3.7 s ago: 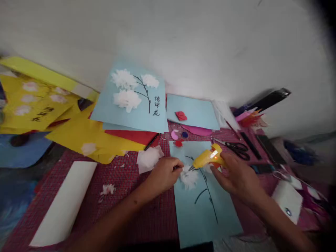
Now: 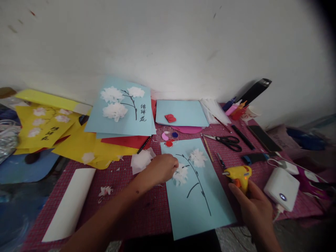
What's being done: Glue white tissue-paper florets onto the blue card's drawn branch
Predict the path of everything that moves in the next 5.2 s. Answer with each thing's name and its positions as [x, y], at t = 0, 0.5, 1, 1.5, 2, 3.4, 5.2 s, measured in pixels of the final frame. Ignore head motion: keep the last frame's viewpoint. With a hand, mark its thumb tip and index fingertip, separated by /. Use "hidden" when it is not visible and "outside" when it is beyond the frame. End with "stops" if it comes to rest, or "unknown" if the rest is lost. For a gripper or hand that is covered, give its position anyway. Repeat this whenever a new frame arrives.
yellow hot glue gun: [240, 174] [240, 174] [255, 175] [236, 169] [239, 169] stops
left hand: [174, 168]/[174, 174] [174, 169]/[176, 172] [164, 165]/[170, 166] [158, 163]/[161, 161] [158, 163]/[160, 161] [150, 161]/[154, 162] unknown
right hand: [229, 183]/[233, 177] [230, 184]/[233, 180] [244, 186]/[245, 183] [243, 180]/[237, 175] [249, 196]/[244, 190] [236, 196]/[233, 191] [234, 194]/[230, 190]

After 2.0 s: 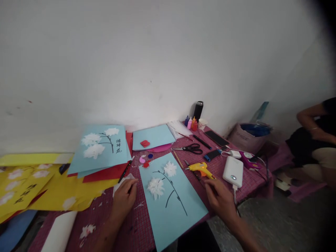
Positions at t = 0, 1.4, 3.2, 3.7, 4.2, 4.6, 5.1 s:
left hand: [135, 184]/[138, 181] [128, 184]/[132, 183] unknown
right hand: [207, 185]/[204, 183] [202, 191]/[200, 187] [201, 190]/[199, 188] [202, 190]/[199, 187] [202, 190]/[199, 187] [207, 186]/[203, 183] [210, 174]/[205, 167]

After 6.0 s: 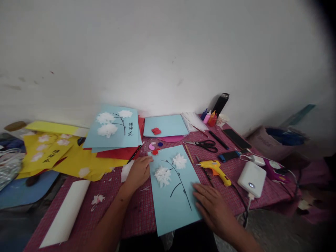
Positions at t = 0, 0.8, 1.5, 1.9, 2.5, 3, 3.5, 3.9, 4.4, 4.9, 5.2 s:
left hand: [147, 164]/[155, 161] [153, 169]/[156, 164] [154, 168]/[156, 161] [153, 167]/[156, 159] [151, 164]/[156, 161] [154, 155]/[158, 144] [157, 154]/[154, 139] [155, 154]/[153, 139] [155, 155]/[159, 143] [161, 157]/[170, 156] [161, 158]/[169, 157]

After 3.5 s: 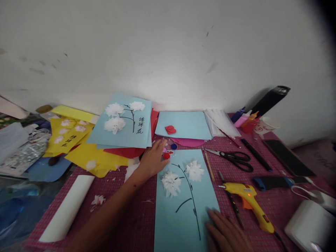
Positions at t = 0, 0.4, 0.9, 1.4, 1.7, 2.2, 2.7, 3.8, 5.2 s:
left hand: [167, 159]/[167, 141] [165, 158]/[165, 140] [165, 161]/[172, 146] [172, 165]/[183, 165] [172, 166]/[183, 166] [174, 163]/[181, 162] [133, 179]/[139, 176] [125, 178]/[128, 173] [132, 176]/[135, 175]
right hand: [211, 237]/[206, 226] [213, 237]/[206, 226] [213, 236]/[206, 226] [215, 237]/[208, 227] [215, 237]/[208, 227] [213, 235]/[207, 226] [211, 238]/[206, 226] [209, 229]/[205, 221] [205, 159]/[207, 152]

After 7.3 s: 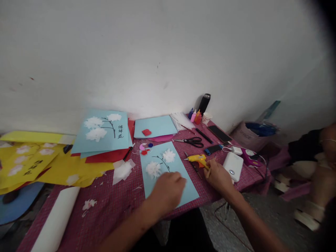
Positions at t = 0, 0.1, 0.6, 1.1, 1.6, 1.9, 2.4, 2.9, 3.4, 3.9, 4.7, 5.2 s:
yellow hot glue gun: [200, 160] [200, 160] [198, 153] [195, 148] stops
thin wooden stick tool: [208, 172] [208, 171] [205, 162] [200, 156] [199, 155] [200, 154] [213, 180] [210, 183] [209, 184] [209, 185] [173, 205] [169, 204]
small white tissue square: hidden hidden hidden hidden hidden hidden hidden hidden hidden [118, 167] [139, 192] [146, 196]
left hand: [179, 185]/[181, 186] [199, 189]/[199, 189] [200, 175]/[200, 176] [194, 164]/[195, 163] [194, 165]/[194, 165] [195, 166]/[195, 167] [175, 204]/[177, 201] [120, 178]/[123, 175] [117, 180]/[121, 180] [117, 176]/[120, 179] [135, 191]/[135, 194] [143, 196]/[143, 199]
right hand: [206, 169]/[206, 166] [205, 167]/[206, 165] [203, 159]/[203, 159] [198, 154]/[199, 152] [197, 153]/[199, 152] [198, 154]/[200, 151] [203, 171]/[206, 170] [201, 178]/[204, 176] [200, 178]/[202, 177] [200, 178]/[202, 177] [159, 203]/[155, 198] [157, 203]/[152, 200]

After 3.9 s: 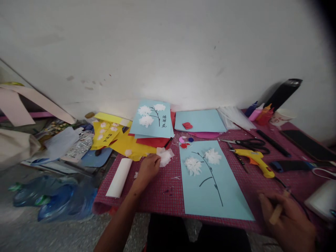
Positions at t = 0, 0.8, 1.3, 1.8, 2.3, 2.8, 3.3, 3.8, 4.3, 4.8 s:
thin wooden stick tool: [277, 212] [222, 213] [216, 210] [217, 207] [218, 211] [220, 207] [221, 213] [223, 210] [220, 206] [222, 210]
small white tissue square: [160, 152] [181, 182] [187, 188] [189, 192] [191, 198] [192, 199] [193, 203] [195, 208] [197, 208] [200, 213]
left hand: [159, 160]/[161, 163] [177, 180]/[175, 183] [184, 188]/[183, 190] [189, 195]/[187, 190] [187, 200]/[190, 194] [191, 200]/[190, 197] [192, 202]/[194, 201] [195, 206]/[196, 205] [197, 209]/[199, 206] [198, 211]/[201, 214]
right hand: [260, 196]/[265, 196] [204, 203]/[199, 195] [200, 201]/[194, 196] [203, 200]/[197, 198] [204, 204]/[198, 202] [207, 201]/[202, 201] [204, 207]/[198, 206] [212, 204]/[208, 203] [209, 204]/[208, 209] [208, 207]/[209, 214]

